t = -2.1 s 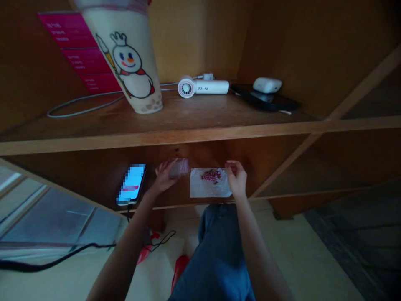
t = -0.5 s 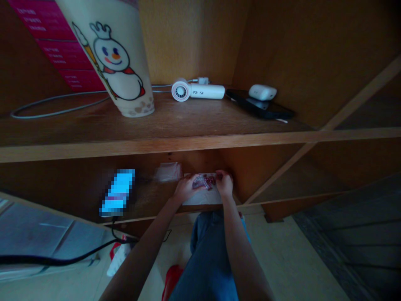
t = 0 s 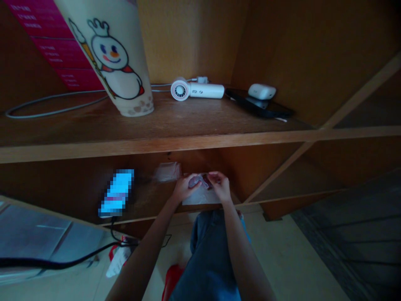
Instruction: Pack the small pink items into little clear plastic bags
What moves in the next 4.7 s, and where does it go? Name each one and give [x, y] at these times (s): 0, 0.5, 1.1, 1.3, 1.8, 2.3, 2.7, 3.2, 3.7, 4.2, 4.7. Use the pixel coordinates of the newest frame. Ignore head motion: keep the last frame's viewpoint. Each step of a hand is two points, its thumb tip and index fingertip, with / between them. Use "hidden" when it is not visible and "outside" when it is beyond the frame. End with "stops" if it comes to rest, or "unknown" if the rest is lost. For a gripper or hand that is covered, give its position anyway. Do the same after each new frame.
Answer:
right hand: [209, 176]/[208, 175] [205, 180]/[204, 178] [215, 173]/[213, 172] [214, 173]/[213, 173] [214, 174]/[211, 174] [208, 178]/[206, 179] [214, 183]/[213, 183] [212, 185]/[212, 185] [212, 184]/[212, 185] [210, 182]/[209, 182] [204, 182]/[202, 183]

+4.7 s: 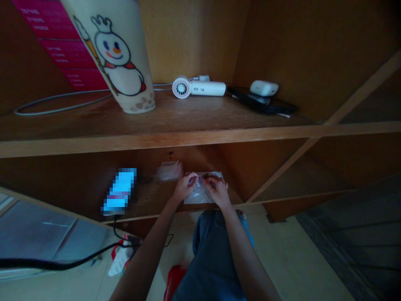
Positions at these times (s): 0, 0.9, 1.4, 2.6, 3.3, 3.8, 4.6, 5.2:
right hand: [206, 181]/[204, 182] [212, 178]/[211, 178] [212, 183]/[211, 182] [210, 184]/[208, 182] [214, 186]/[210, 181] [210, 186]/[207, 182] [209, 177]/[208, 175] [221, 183]/[217, 177]

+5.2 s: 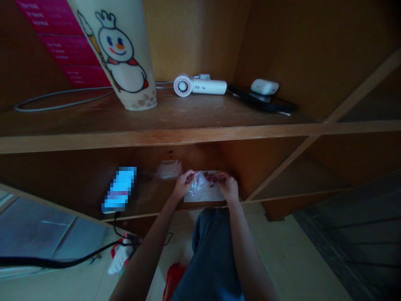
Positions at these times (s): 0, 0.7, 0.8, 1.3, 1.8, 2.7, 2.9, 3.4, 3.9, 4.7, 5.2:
right hand: [221, 182]/[217, 176] [219, 181]/[215, 176] [220, 181]/[216, 176] [212, 177]/[210, 175] [213, 177]/[210, 175] [216, 184]/[209, 181] [214, 186]/[208, 180] [214, 182]/[209, 174] [208, 179]/[206, 175] [204, 180]/[204, 176] [210, 176]/[211, 173]

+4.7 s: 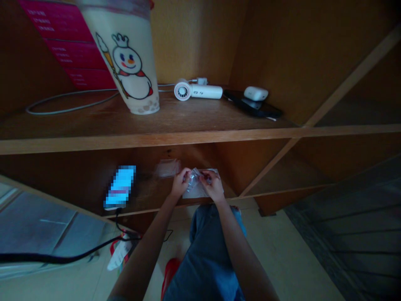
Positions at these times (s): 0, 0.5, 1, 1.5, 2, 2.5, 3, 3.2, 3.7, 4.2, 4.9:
small clear plastic bag: [193, 179] [198, 176] [197, 177] [198, 180] [198, 182] [199, 183] [198, 185] [198, 185] [198, 186] [199, 187] [201, 183]
left hand: [190, 173]/[192, 175] [192, 174]/[193, 171] [191, 174]/[193, 177] [195, 172]/[193, 176] [195, 172]/[195, 177] [194, 174]/[194, 178] [197, 176]/[196, 178] [198, 176]/[197, 178] [199, 178]/[198, 180] [201, 179]/[199, 182] [198, 176]/[197, 177]
right hand: [201, 177]/[201, 174] [207, 173]/[207, 170] [206, 173]/[203, 172] [205, 174]/[204, 179] [205, 175]/[204, 180] [204, 175]/[203, 180] [200, 178]/[201, 184] [200, 178]/[198, 181] [201, 177]/[198, 182] [201, 179]/[198, 184] [206, 174]/[204, 182]

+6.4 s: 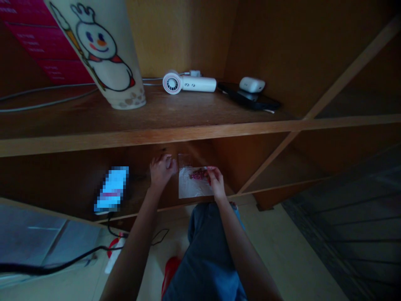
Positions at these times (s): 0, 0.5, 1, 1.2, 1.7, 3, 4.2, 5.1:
small clear plastic bag: hidden [167, 167] [178, 164] [190, 169] [193, 178] [192, 182] stops
left hand: [173, 161]/[171, 157] [166, 170]/[168, 164] [181, 173]/[184, 171] [195, 183]/[199, 181] [200, 190]/[199, 169] [196, 189]/[193, 179] stops
right hand: [209, 168]/[206, 170] [207, 169]/[205, 172] [205, 170]/[202, 173] [202, 172]/[201, 174] [200, 177]/[199, 180] [202, 180]/[202, 181] [213, 178]/[212, 176] [211, 173]/[210, 174]

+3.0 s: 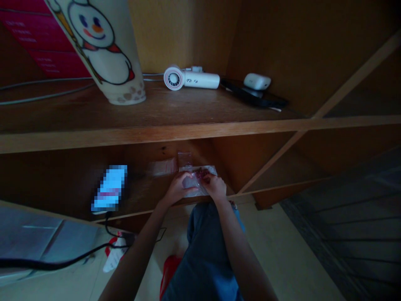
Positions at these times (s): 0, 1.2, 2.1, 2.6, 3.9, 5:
right hand: [202, 180]/[203, 180] [213, 177]/[212, 175] [212, 173]/[211, 173] [211, 172]/[210, 172] [210, 172]/[209, 171] [201, 176]/[200, 177]

